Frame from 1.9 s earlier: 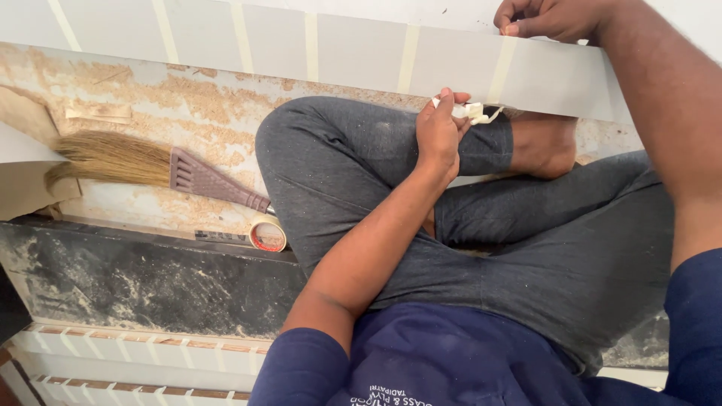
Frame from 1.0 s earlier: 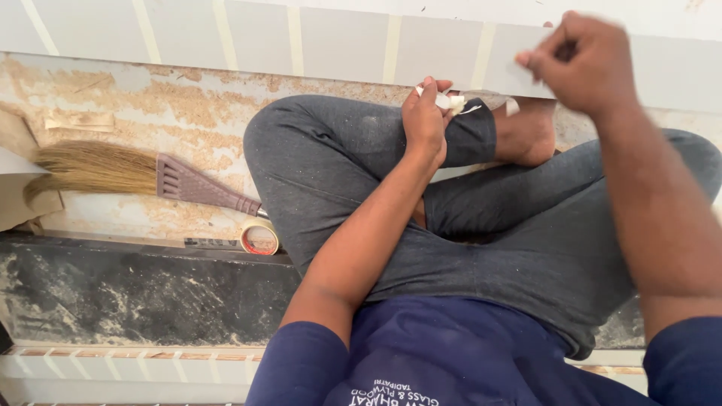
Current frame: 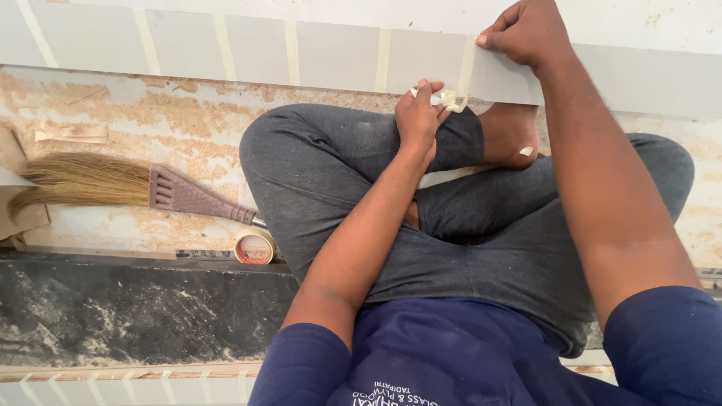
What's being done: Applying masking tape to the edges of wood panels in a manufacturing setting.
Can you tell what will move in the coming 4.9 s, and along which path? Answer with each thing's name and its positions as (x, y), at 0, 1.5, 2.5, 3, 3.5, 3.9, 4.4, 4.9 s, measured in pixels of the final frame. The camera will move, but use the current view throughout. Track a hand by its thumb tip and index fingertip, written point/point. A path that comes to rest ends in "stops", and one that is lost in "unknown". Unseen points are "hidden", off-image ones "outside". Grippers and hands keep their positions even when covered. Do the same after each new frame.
long grey laminated wood panel: (344, 56) (352, 47) (345, 46) (365, 38) (378, 50) (377, 49) (370, 57) (373, 56)
crumpled wad of masking tape: (448, 100) (432, 88) (326, 57) (349, 64) hidden hidden hidden hidden
strip of masking tape: (467, 64) (455, 120) hidden hidden hidden hidden hidden hidden
strip of masking tape: (382, 60) (382, 60) (382, 60) (382, 60) (382, 60) (448, 79) (452, 77) (460, 75)
left hand: (423, 81)/(442, 86) (406, 74)/(421, 78) (328, 57)/(319, 47) (328, 54)/(334, 46) (328, 47)/(346, 20) (326, 50)/(344, 21) (321, 56)/(342, 28) (315, 56)/(335, 28)
right hand: (479, 43)/(485, 38) (462, 147)/(461, 146) (445, 43)/(451, 23) (495, 68)/(524, 46) (513, 74)/(513, 77) (457, 74)/(460, 77) (463, 65)/(465, 71) (478, 64)/(483, 69)

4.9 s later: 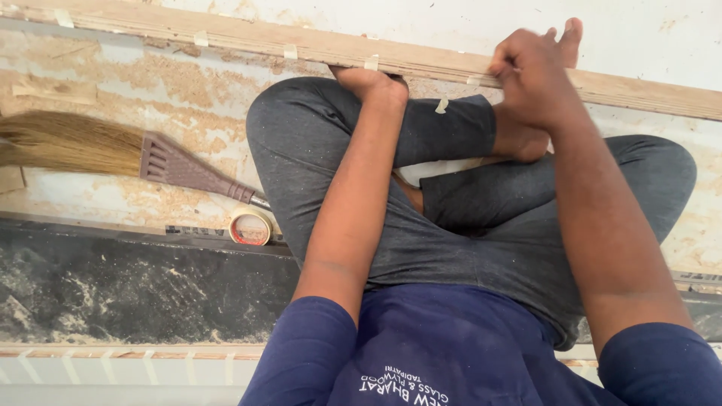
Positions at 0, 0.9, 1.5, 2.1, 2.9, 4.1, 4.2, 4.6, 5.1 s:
long grey laminated wood panel: (384, 56) (386, 32) (370, 31) (366, 32) (354, 45) (402, 36) (406, 43) (406, 41) (413, 35)
crumpled wad of masking tape: hidden hidden (387, 44) (393, 49) hidden (425, 93) (420, 87) (420, 92) (435, 100)
strip of masking tape: (474, 81) (477, 48) (469, 51) (455, 109) hidden hidden hidden hidden hidden
left hand: (325, 51)/(346, 24) (338, 28)/(371, 31) (377, 33)/(387, 45) (392, 45)/(395, 52) (423, 101)/(423, 104) (429, 80)/(428, 99) (425, 65)/(427, 81) (422, 76)/(405, 68) (442, 78)/(410, 71)
right hand: (492, 72)/(497, 77) (517, 14)/(509, 16) (494, 30)/(492, 32) (471, 137)/(471, 138) (474, 110)/(483, 89) (623, 112)/(620, 62) (609, 114)/(621, 53) (527, 38)/(537, 12) (511, 51)/(525, 34)

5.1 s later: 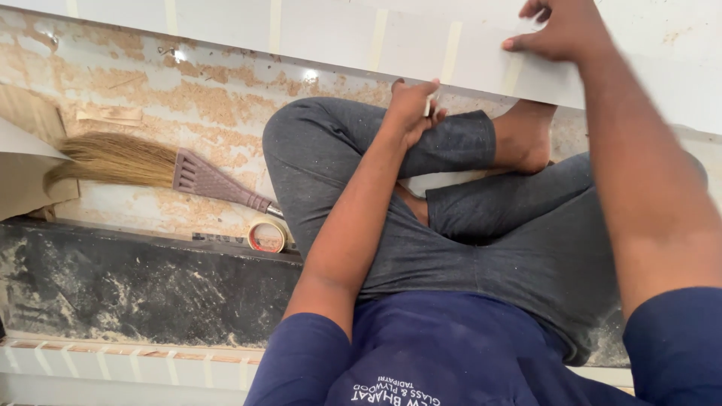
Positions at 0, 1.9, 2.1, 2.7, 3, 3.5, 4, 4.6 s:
long grey laminated wood panel: (412, 45) (412, 66) (411, 62) (420, 65) (413, 74) stops
crumpled wad of masking tape: (431, 106) hidden hidden (397, 93) (390, 100) (392, 94) stops
strip of masking tape: (514, 70) (514, 70) (514, 70) (514, 70) (514, 70) (510, 92) (508, 99) (502, 102)
strip of masking tape: (451, 52) outside hidden hidden hidden hidden hidden hidden
left hand: (435, 84)/(407, 79) outside unknown
right hand: (503, 56)/(519, 40) (515, 106)/(549, 41) (517, 104)/(544, 44) (508, 96)/(539, 48) (514, 93)/(527, 78) (513, 98)/(517, 75) (511, 100)/(512, 98) (507, 100)/(511, 102)

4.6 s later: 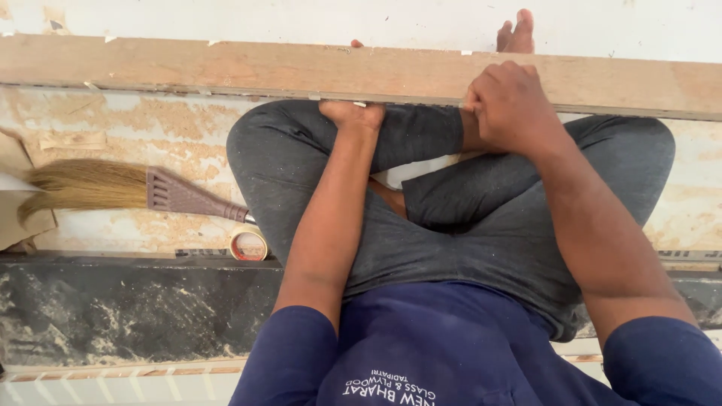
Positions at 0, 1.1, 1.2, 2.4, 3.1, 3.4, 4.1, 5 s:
long grey laminated wood panel: (378, 74) (386, 89) (390, 90) (365, 69) (376, 65) (370, 60) (375, 56) (387, 55)
crumpled wad of masking tape: (359, 104) (374, 108) (373, 109) (354, 96) (359, 105) (359, 101) (375, 96) (374, 95)
strip of masking tape: (466, 107) (475, 88) (478, 92) (469, 97) (454, 116) (456, 108) (455, 105) (457, 98)
left hand: (318, 73)/(334, 43) (357, 81)/(372, 85) (358, 83)/(373, 86) (337, 68)/(352, 64) (341, 71)/(357, 70) (341, 68)/(356, 65) (361, 60)/(379, 62) (363, 59)/(380, 62)
right hand: (473, 103)/(476, 104) (481, 52)/(490, 46) (478, 56)/(490, 49) (463, 105)/(463, 108) (444, 131)/(446, 132) (448, 128)/(452, 128) (448, 133)/(450, 131) (445, 126)/(448, 123)

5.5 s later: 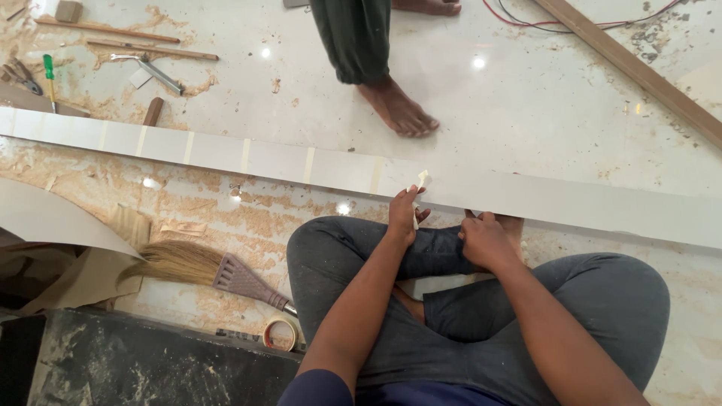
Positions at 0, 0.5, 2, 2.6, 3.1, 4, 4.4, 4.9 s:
crumpled wad of masking tape: (415, 214) (418, 216) (439, 229) (423, 231) (427, 228) (418, 225) (413, 230) (420, 218)
strip of masking tape: (470, 214) (461, 211) (470, 207) (450, 216) (445, 220) hidden hidden hidden
left hand: (414, 187)/(424, 189) (422, 195)/(428, 195) (435, 222)/(438, 216) (421, 209)/(425, 225) (438, 227)/(432, 221) (416, 201)/(429, 207) (409, 201)/(401, 212) (402, 192)/(414, 191)
right hand: (461, 235)/(466, 232) (456, 231)/(461, 231) (478, 200)/(493, 187) (469, 198)/(468, 198) (456, 211)/(456, 209) (439, 237)/(435, 231) (424, 249)/(412, 243) (438, 251)/(414, 230)

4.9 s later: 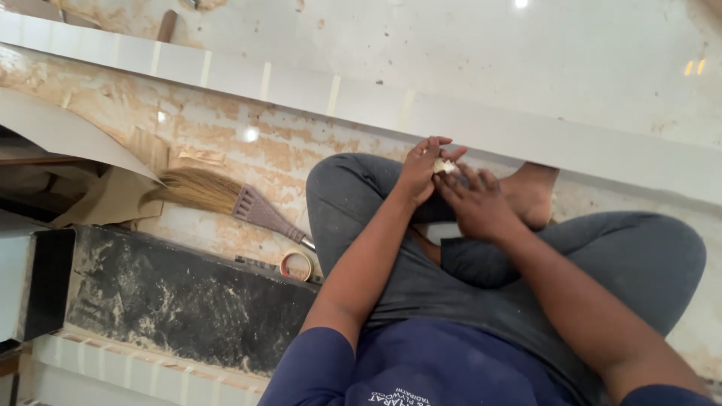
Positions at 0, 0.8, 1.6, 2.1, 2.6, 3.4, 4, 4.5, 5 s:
long grey laminated wood panel: (457, 124) (463, 124) (501, 134) (505, 132) (505, 139) (486, 138) (440, 129) stops
crumpled wad of masking tape: (444, 167) (402, 153) (497, 166) (488, 161) (474, 150) hidden hidden (459, 184) (446, 188)
strip of masking tape: (406, 111) (406, 111) (406, 111) (555, 127) (565, 119) (546, 102) (504, 160) (454, 227) hidden
left hand: (427, 137)/(440, 136) (407, 135)/(407, 138) (503, 161)/(503, 167) (511, 160)/(508, 162) (496, 145)/(487, 132) (469, 158)/(462, 138) (480, 158)/(462, 132) (454, 158)/(461, 151) (445, 156)/(454, 154)
right hand: (461, 203)/(438, 180) (539, 154)/(557, 115) (660, 194)/(702, 144) (564, 180)/(584, 125) (527, 133)/(527, 134) (543, 111)/(546, 119) (592, 92)/(588, 91) (468, 196)/(462, 180) (451, 218)/(451, 204)

